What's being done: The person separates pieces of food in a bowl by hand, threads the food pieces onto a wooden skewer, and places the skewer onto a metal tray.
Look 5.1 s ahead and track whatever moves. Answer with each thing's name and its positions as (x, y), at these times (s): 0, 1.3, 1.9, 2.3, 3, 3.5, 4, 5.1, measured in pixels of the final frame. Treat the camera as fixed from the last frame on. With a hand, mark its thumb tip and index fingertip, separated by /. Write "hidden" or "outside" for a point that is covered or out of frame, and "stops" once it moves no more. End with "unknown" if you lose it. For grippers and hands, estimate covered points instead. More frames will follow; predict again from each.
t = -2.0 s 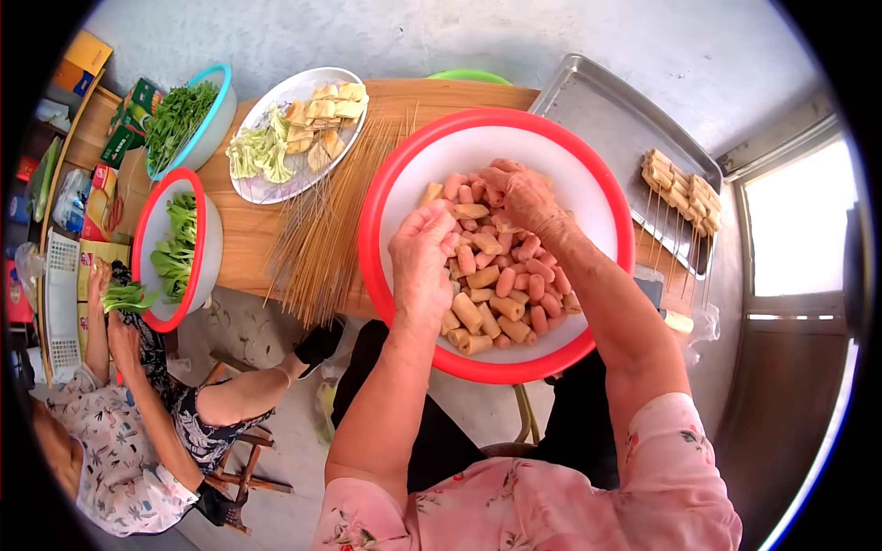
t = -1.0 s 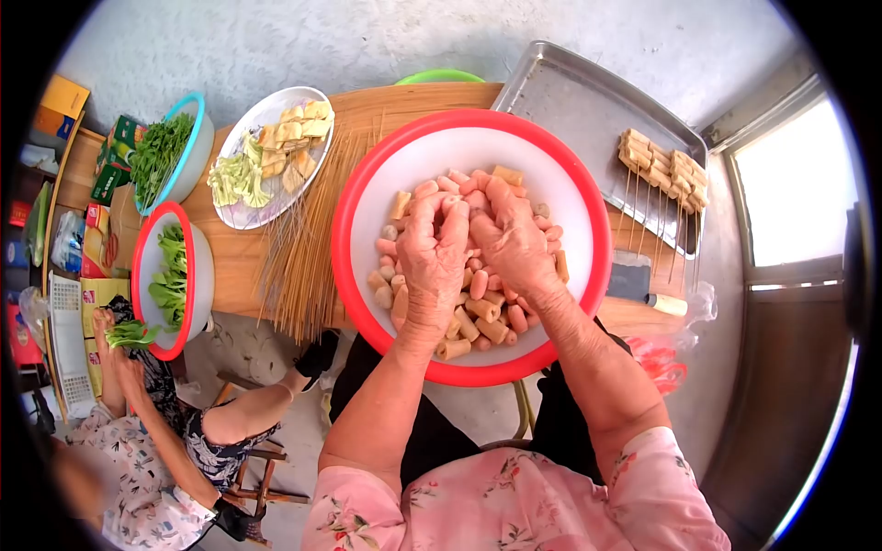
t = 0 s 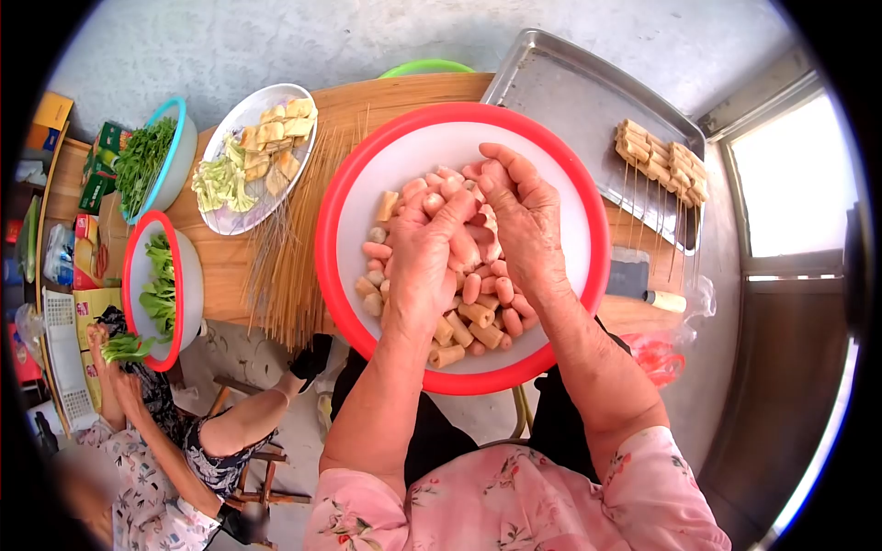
left hand: (461, 189)/(463, 191) (439, 176)/(445, 185) (337, 182)/(345, 178) (306, 184)/(317, 180) (312, 190)/(325, 183) (314, 190)/(326, 180) (314, 190)/(329, 182) (309, 195)/(323, 186)
right hand: (481, 176)/(481, 153) (477, 167)/(463, 171) (464, 243)/(440, 230) (423, 289)/(397, 282) (490, 295)/(464, 285) (498, 229)/(497, 201) (410, 308)/(380, 285) (371, 277)/(362, 259)

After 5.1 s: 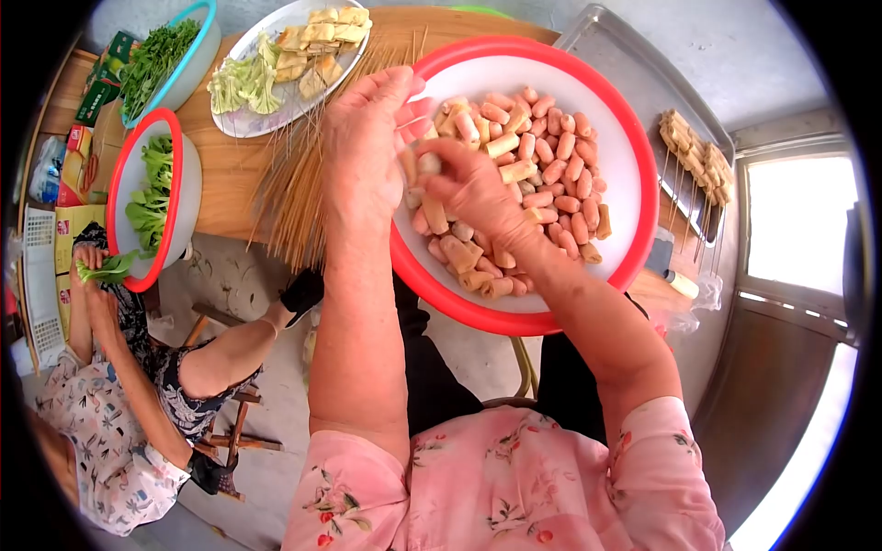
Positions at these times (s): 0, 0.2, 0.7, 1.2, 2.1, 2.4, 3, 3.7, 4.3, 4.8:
left hand: (400, 72)/(408, 73) (456, 101)/(448, 101) (459, 105)/(434, 86) (470, 114)/(445, 86) (485, 124)/(460, 94) (481, 118)/(459, 92) (492, 129)/(461, 98) (495, 134)/(478, 108) (535, 246)/(526, 229) (538, 278)/(522, 267)
right hand: (425, 190)/(416, 169) (478, 131)/(470, 108) (481, 154)/(490, 123) (469, 202)/(462, 174) (496, 295)/(455, 274) (523, 229)/(495, 179) (537, 207)/(516, 188) (535, 194)/(515, 171) (662, 245)/(665, 231) (624, 318)/(624, 309)

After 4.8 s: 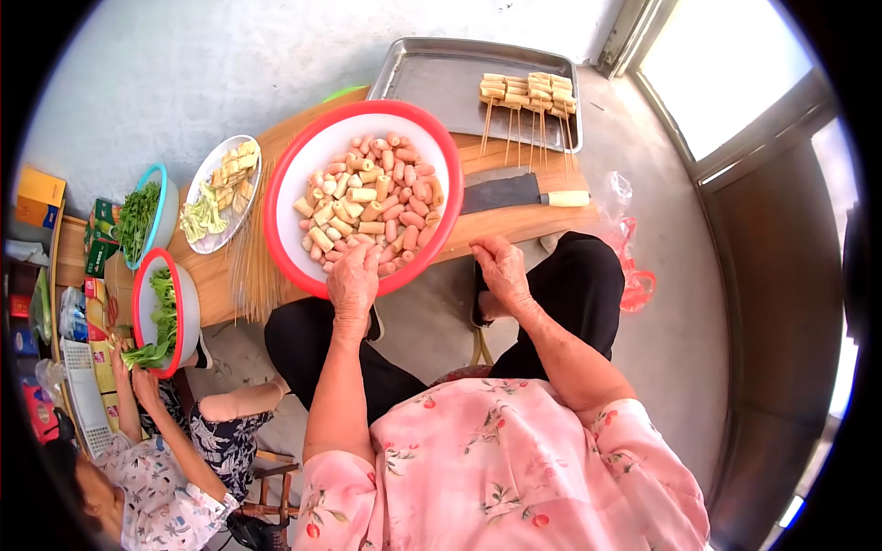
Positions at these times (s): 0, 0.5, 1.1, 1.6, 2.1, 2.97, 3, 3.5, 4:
wooden skewer: hidden hidden hidden hidden hidden (296, 324) (314, 321) (509, 254) (501, 270)
left hand: (379, 250)/(371, 250) (380, 248)/(372, 247) (251, 327)/(249, 321) (303, 319)/(306, 321) (280, 314)/(286, 317) (291, 344)/(292, 343) (304, 338)/(307, 338) (401, 306)/(385, 284) (395, 290)/(393, 273)
right hand: (475, 247)/(476, 241) (520, 261)/(518, 254) (467, 282)/(462, 274) (473, 296)/(471, 289) (472, 297)/(471, 291) (442, 270)/(444, 255) (429, 273)/(433, 252) (534, 227)/(516, 225) (512, 244)/(504, 236)

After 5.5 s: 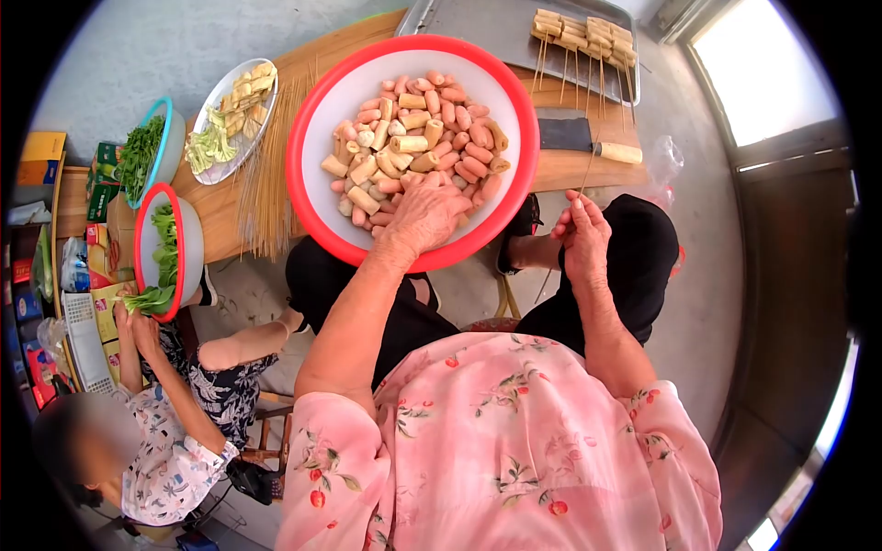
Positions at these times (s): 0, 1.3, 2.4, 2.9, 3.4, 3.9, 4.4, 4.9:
wooden skewer: (572, 220) (469, 235) (468, 235) (465, 238) (464, 238) (467, 230) (468, 224) (464, 230)
beige tube-shaped food roll: hidden (391, 187) (403, 185) (406, 186) (414, 192) (443, 209) (446, 206) (442, 212)
left hand: (453, 214)/(461, 209) (381, 180)/(392, 178) (399, 185)/(402, 180) (397, 175)/(402, 187) (410, 178)/(409, 192) (449, 198)/(441, 217) (377, 171)/(371, 170) (372, 174)/(362, 166)
right hand: (577, 198)/(567, 194) (480, 244)/(470, 226) (478, 242)/(470, 228) (475, 244)/(467, 230) stops

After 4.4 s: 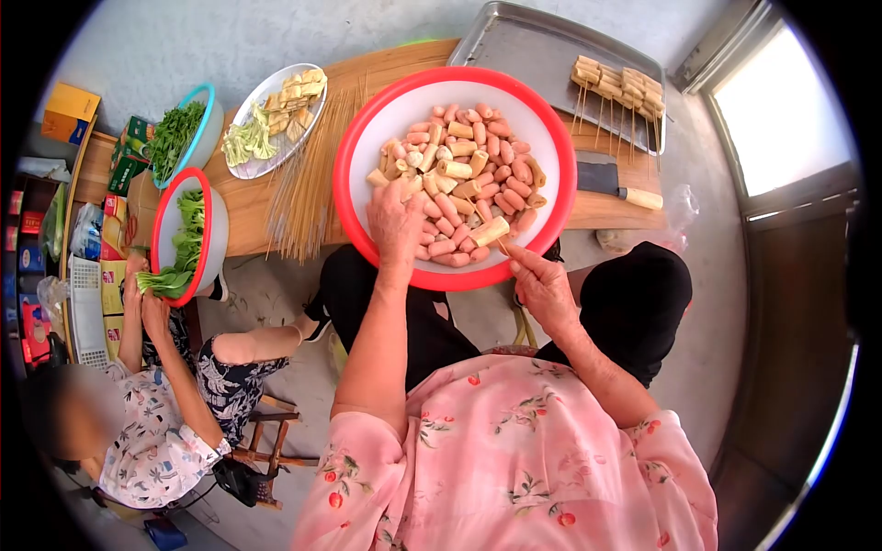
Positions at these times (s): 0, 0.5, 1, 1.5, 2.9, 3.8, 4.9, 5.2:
beige tube-shaped food roll: (489, 231) (485, 237) (479, 242) (479, 242) (507, 231) (505, 242) (493, 253) (492, 251)
beige tube-shaped food roll: hidden (419, 182) (438, 203) (444, 207) (498, 215) (495, 225) (481, 240) (479, 237)
beige tube-shaped food roll: hidden hidden hidden hidden hidden (451, 192) (454, 209) (465, 216)
left hand: (425, 191)/(418, 189) (419, 193)/(409, 184) (428, 198)/(435, 201) (435, 201)/(439, 203) (460, 196)/(456, 194) (454, 199)/(456, 186) (451, 210)/(449, 202) (461, 217)/(461, 210)

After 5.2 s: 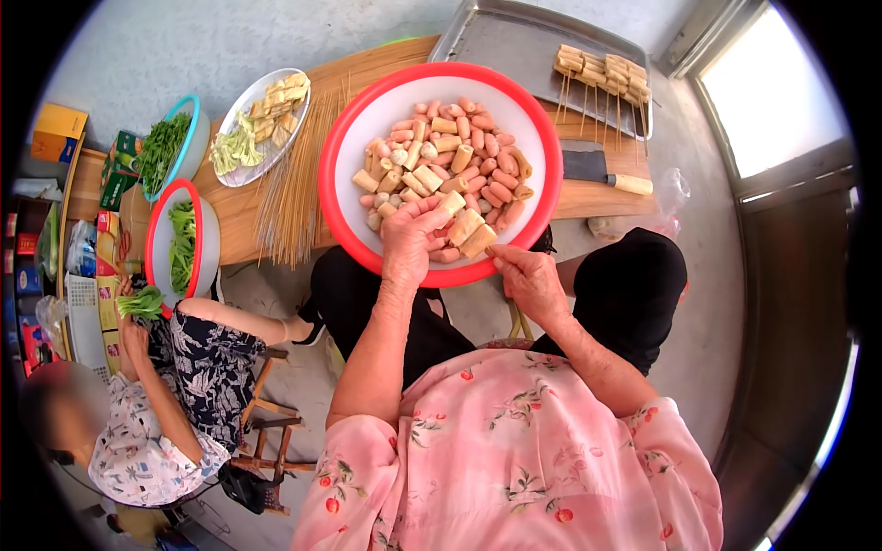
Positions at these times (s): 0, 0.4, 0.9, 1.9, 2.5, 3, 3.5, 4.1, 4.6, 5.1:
wooden skewer: (493, 256) (488, 257) (491, 258) (509, 251) (500, 260) (497, 263) (494, 263) (492, 261) (483, 252) (529, 213)
beige tube-shaped food roll: (478, 241) (472, 238) (477, 243) (497, 237) (486, 249) (481, 251) (479, 252) (478, 251) (462, 238) (510, 188)
beige tube-shaped food roll: (464, 227) (458, 224) (463, 229) (484, 221) (472, 234) (465, 240) (464, 239) (464, 239) (447, 227) (494, 171)
beige tube-shaped food roll: (449, 207) (445, 210) (451, 216) (473, 207) (457, 221) (450, 227) (448, 228) (450, 227) (433, 216) (482, 155)
beige tube-shaped food roll: hidden hidden hidden (392, 176) (413, 191) (424, 196) (422, 199) (439, 212) (419, 202) (473, 138)
left hand: (445, 208)/(444, 202) (435, 200)/(443, 196) (444, 205)/(455, 199) (396, 183)/(384, 176) (413, 192)/(415, 184) (415, 199)/(421, 195) (416, 200)/(419, 196) (433, 211)/(437, 206) (416, 203)/(418, 193) (419, 171)/(425, 166)
right hand: (497, 261)/(493, 250) (490, 258)/(487, 253) (489, 255)/(488, 253) (507, 252)/(501, 252) (500, 258)/(498, 262) (496, 264)/(494, 265) (492, 264)/(491, 265) (492, 262)/(486, 262) (517, 286)/(513, 269) (566, 276)/(561, 272)

